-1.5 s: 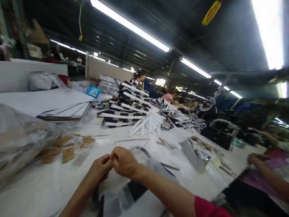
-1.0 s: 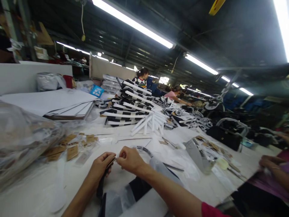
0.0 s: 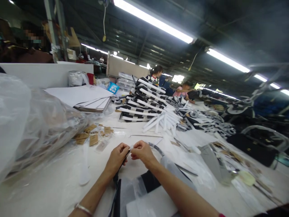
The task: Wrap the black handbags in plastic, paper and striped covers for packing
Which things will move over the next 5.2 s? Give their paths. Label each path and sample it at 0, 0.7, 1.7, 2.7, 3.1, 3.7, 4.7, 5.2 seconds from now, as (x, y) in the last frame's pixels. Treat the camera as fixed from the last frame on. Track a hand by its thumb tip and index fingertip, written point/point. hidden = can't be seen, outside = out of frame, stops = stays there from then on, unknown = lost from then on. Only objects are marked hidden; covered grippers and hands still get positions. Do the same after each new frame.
black handbag in protective wrapping: (154, 194) (152, 193) (154, 186) (149, 185) (144, 147) (143, 174) (155, 204) (154, 204)
left hand: (130, 147)/(129, 151) (126, 145)/(126, 145) (129, 146)/(127, 145) (130, 150)/(129, 151) (122, 147)/(121, 150) (121, 150)/(120, 151) (125, 153)/(125, 155) (128, 162)/(127, 156)
right hand: (131, 151)/(135, 147) (135, 156)/(132, 152) (137, 152)/(132, 148) (132, 150)/(130, 151) (125, 155)/(129, 157) (116, 158)/(122, 160) (124, 157)/(128, 153) (133, 154)/(135, 155)

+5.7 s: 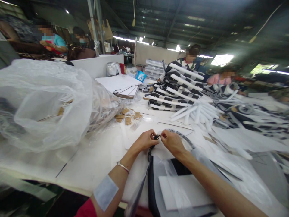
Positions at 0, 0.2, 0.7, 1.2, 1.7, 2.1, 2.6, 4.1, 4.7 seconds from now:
left hand: (157, 143)/(156, 139) (157, 143)/(156, 138) (156, 141)/(156, 136) (157, 142)/(158, 136) (157, 140)/(156, 135) (157, 138)/(156, 135) (152, 138)/(154, 137) (154, 145)/(156, 146) (155, 144)/(155, 141)
right hand: (163, 136)/(162, 136) (164, 136)/(163, 136) (160, 138)/(158, 138) (164, 135)/(164, 138) (160, 139)/(159, 140) (158, 138)/(157, 139) (148, 147)/(155, 153) (160, 145)/(161, 147) (160, 149)/(159, 151)

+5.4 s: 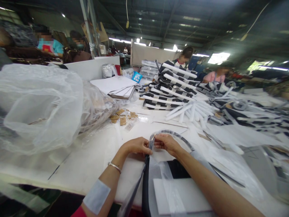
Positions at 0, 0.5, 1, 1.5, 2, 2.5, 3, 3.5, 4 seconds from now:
black handbag in protective wrapping: (178, 186) (179, 187) (180, 187) (178, 179) (171, 175) (170, 174) (171, 171) (172, 169) (171, 168)
left hand: (152, 154)/(148, 151) (153, 141)/(148, 148) (155, 146)/(153, 142) (148, 142)/(146, 131) (148, 144)/(145, 130) (151, 136)/(151, 129) (146, 133)/(144, 132) (150, 133)/(147, 136) (149, 132)/(147, 136)
right hand: (154, 135)/(155, 139) (148, 144)/(153, 150) (148, 154)/(153, 157) (179, 150)/(178, 151) (182, 206)/(177, 176) (184, 212)/(178, 178) (192, 201)/(182, 171) (225, 142)/(220, 143) (215, 151)/(212, 149)

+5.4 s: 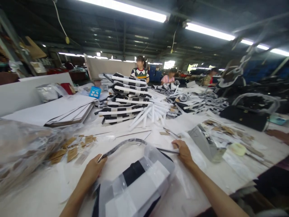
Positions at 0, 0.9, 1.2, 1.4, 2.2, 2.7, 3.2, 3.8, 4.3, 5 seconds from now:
black handbag in protective wrapping: (135, 186) (150, 165) (148, 168) (146, 170) (138, 191) (137, 192) (139, 194) (137, 194) (139, 194) (139, 186)
coiled plastic-wrapped strap: hidden hidden (168, 116) (167, 114) (112, 165) (117, 164) (114, 164) (118, 164) (116, 162) (114, 164)
right hand: (174, 144)/(172, 144) (170, 117)/(170, 112) (170, 118)/(168, 114) (167, 118)/(166, 113) (111, 160)/(108, 157) (117, 158)/(114, 157) (116, 156)/(111, 152) (116, 157)/(114, 157) (162, 134)/(162, 136) (161, 134)/(161, 134)

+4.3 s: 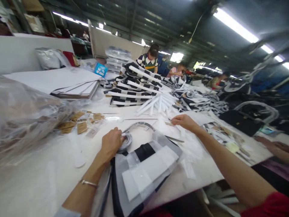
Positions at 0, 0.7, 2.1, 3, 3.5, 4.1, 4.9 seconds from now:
black handbag in protective wrapping: (145, 169) (146, 163) (130, 157) (126, 160) (124, 158) (147, 169) (144, 171)
small brown tag with strip: (169, 124) (166, 122) (126, 141) (119, 141) (122, 143) (120, 143) (125, 141)
left hand: (123, 136)/(120, 137) (122, 136)/(120, 137) (121, 139)/(120, 134) (123, 142)/(122, 135) (121, 143)/(122, 135) (121, 139)/(123, 133) (120, 140)/(120, 128)
right hand: (171, 123)/(170, 125) (165, 124)/(165, 123) (133, 143)/(133, 144) (124, 141)/(128, 142) (128, 142)/(130, 143) (125, 138)/(130, 136) (126, 136)/(121, 139)

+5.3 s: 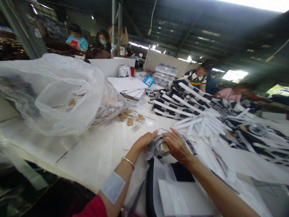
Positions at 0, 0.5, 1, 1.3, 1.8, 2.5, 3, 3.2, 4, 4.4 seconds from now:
black handbag in protective wrapping: (181, 190) (175, 187) (173, 188) stops
coiled plastic-wrapped strap: (159, 147) (160, 147) (163, 147) (164, 149) (165, 150) (165, 152) (166, 152) (166, 152) (169, 154) (171, 154)
small brown tag with strip: (165, 147) (164, 146) (163, 133) (164, 135) (166, 137) (167, 137) (169, 138) (169, 138) (170, 139) (171, 140)
left hand: (158, 131)/(159, 140) (165, 136)/(162, 138) (166, 134)/(164, 133) (165, 139)/(161, 141) (165, 139)/(163, 141) (165, 145)/(163, 139) (166, 146)/(164, 140) (166, 146)/(165, 140) (171, 146)/(169, 144) (172, 147)/(170, 143)
right hand: (168, 140)/(164, 144) (168, 142)/(163, 142) (167, 140)/(165, 141) (168, 141)/(166, 142) (166, 141)/(169, 142) (165, 141)/(165, 143) (166, 141)/(169, 143) (166, 142)/(169, 144) (171, 139)/(167, 141) (172, 140)/(170, 140)

